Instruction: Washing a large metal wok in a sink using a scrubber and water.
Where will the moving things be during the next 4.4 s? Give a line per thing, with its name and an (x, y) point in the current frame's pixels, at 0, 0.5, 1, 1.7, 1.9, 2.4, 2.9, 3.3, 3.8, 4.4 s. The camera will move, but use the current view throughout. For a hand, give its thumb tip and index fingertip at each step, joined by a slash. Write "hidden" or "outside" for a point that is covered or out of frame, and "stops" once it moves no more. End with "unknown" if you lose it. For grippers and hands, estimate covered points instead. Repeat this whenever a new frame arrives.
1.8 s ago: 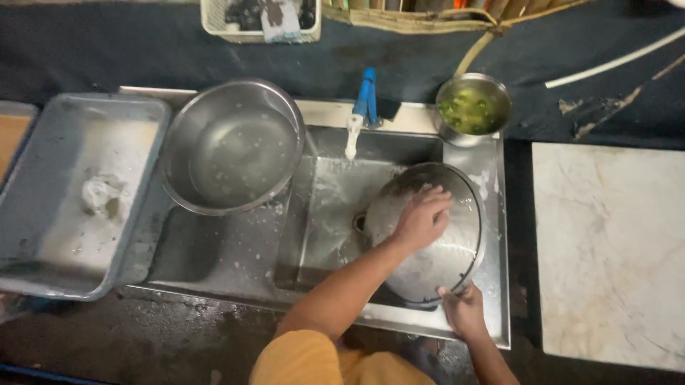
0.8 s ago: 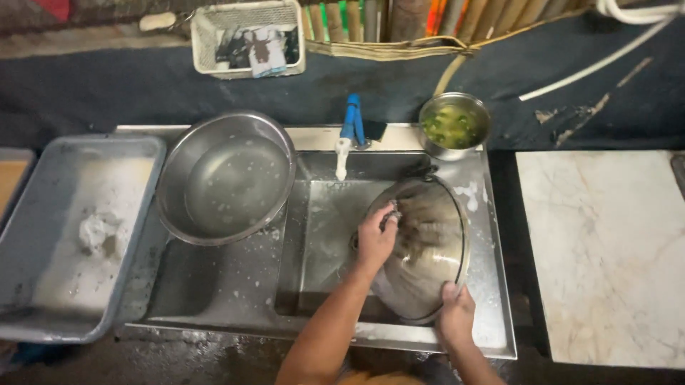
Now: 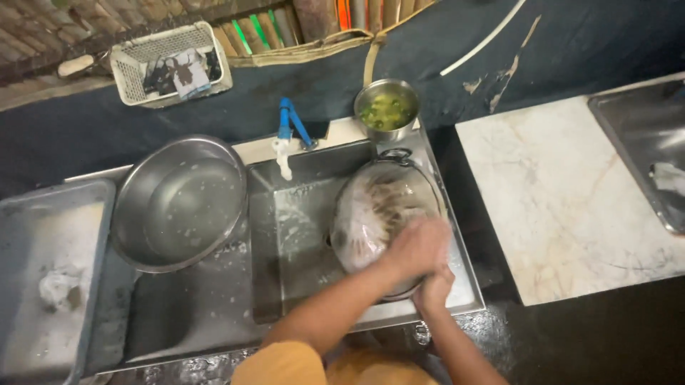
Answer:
large metal wok: (387, 227) (382, 219) (380, 225) (382, 221) (379, 222) (374, 215) (364, 228) (369, 222) (368, 233) (362, 227)
left hand: (442, 235)/(443, 229) (423, 206)/(420, 208) (425, 212)/(423, 203) (420, 206)/(418, 192) (431, 241)/(435, 222) (403, 278)/(414, 268) (386, 227)/(384, 213) (403, 202)/(399, 192) (391, 205)/(386, 194) (374, 214)/(373, 205)
right hand: (441, 250)/(426, 251) (418, 258)/(418, 254) (416, 256)/(417, 253) (420, 257)/(421, 248) (418, 270)/(415, 262) (415, 194)/(419, 202) (415, 203)/(409, 211) (416, 221)/(423, 222) (413, 219)/(419, 223) (411, 217)/(420, 221)

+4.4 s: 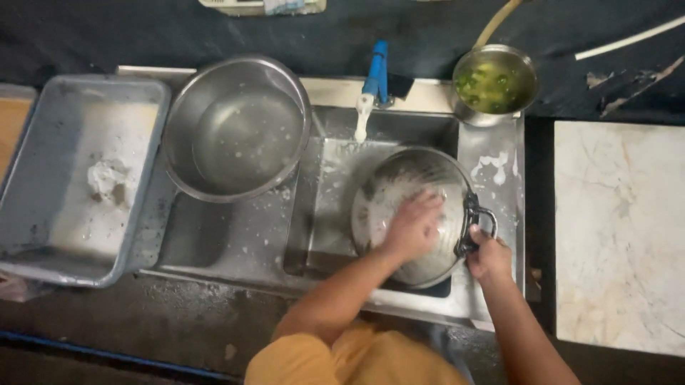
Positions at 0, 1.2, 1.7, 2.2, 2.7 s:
large metal wok: (413, 217) (425, 214) (423, 197) (432, 220) (429, 217)
steel wool scrubber: hidden (413, 245) (443, 203) hidden hidden
left hand: (437, 213)/(438, 201) (422, 244)/(390, 246) (477, 220)/(471, 202) (482, 186)/(477, 181) (477, 205)/(478, 197)
right hand: (474, 226)/(478, 231) (472, 226)/(474, 228) (463, 222)/(476, 221) (461, 261)/(471, 266) (468, 263)/(478, 251)

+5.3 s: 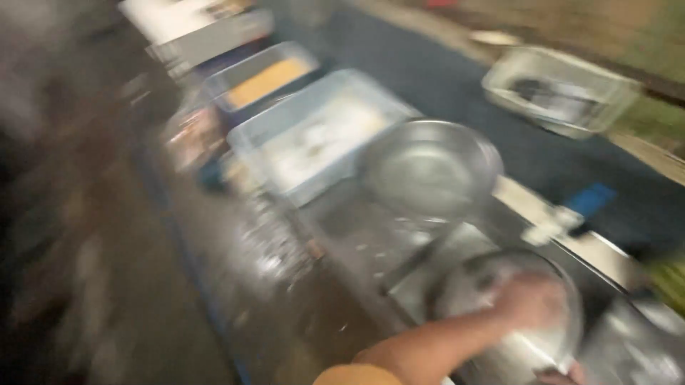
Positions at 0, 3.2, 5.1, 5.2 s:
large metal wok: (510, 319) (474, 291) stops
steel wool scrubber: hidden (522, 274) (506, 258) (505, 263)
left hand: (564, 309)/(567, 297) (522, 244)/(529, 257) (521, 262)/(524, 259) (520, 272)/(529, 265)
right hand: (536, 380)/(547, 354) (526, 305)/(506, 297) (429, 307)/(448, 289) (437, 312)/(441, 287)

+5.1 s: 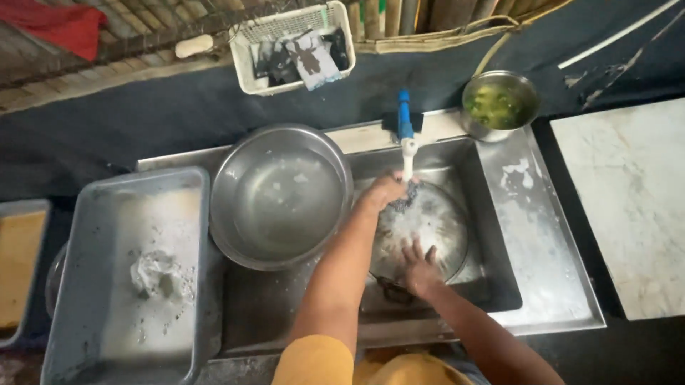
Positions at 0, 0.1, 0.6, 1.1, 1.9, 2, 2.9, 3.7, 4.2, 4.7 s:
steel wool scrubber: (405, 197) (409, 203) (409, 192) (400, 184) (394, 177) (392, 184) (391, 191) (417, 217) (510, 260) (420, 249)
left hand: (417, 192)/(413, 184) (424, 201)/(421, 186) (408, 183)/(397, 177) (395, 163)/(390, 165) (401, 177)/(388, 168) (396, 178)/(383, 168) (383, 177)/(385, 182) (453, 155)/(443, 133) (509, 255)/(512, 250) (425, 231)/(410, 240)
right hand: (398, 279)/(393, 251) (407, 278)/(389, 258) (408, 201)/(412, 195) (403, 171)/(398, 174) (400, 184)/(400, 177) (401, 186)/(400, 179) (373, 200)/(382, 188) (402, 206)/(412, 205) (501, 248)/(508, 253) outside

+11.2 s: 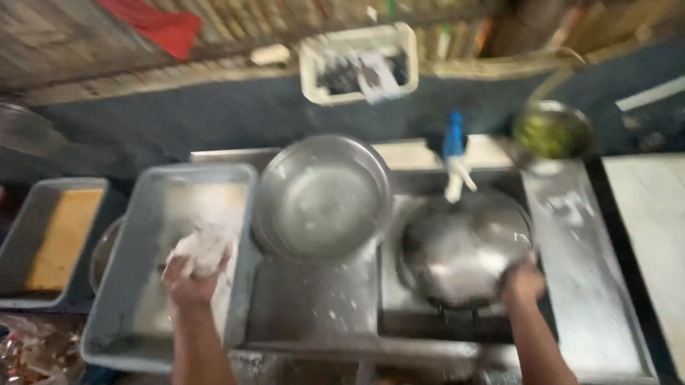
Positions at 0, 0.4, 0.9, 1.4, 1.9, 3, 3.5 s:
large metal wok: (467, 251) (479, 258) (484, 251) (480, 246) (466, 244) (491, 248) (503, 258)
white soapy cloth: (199, 255) (467, 237) (563, 235) (364, 206) (199, 273) (548, 233) (285, 229)
left hand: (184, 256)/(190, 263) (464, 232)/(467, 210) (562, 251)/(572, 231) (375, 220)/(359, 202) (218, 288)/(196, 283) (547, 239)/(553, 222) (303, 237)/(289, 227)
right hand: (509, 271)/(511, 276) (544, 230)/(543, 234) (547, 231)/(568, 239) (530, 226)/(545, 241) (518, 254)/(509, 236) (537, 248)/(576, 224) (560, 258)/(570, 262)

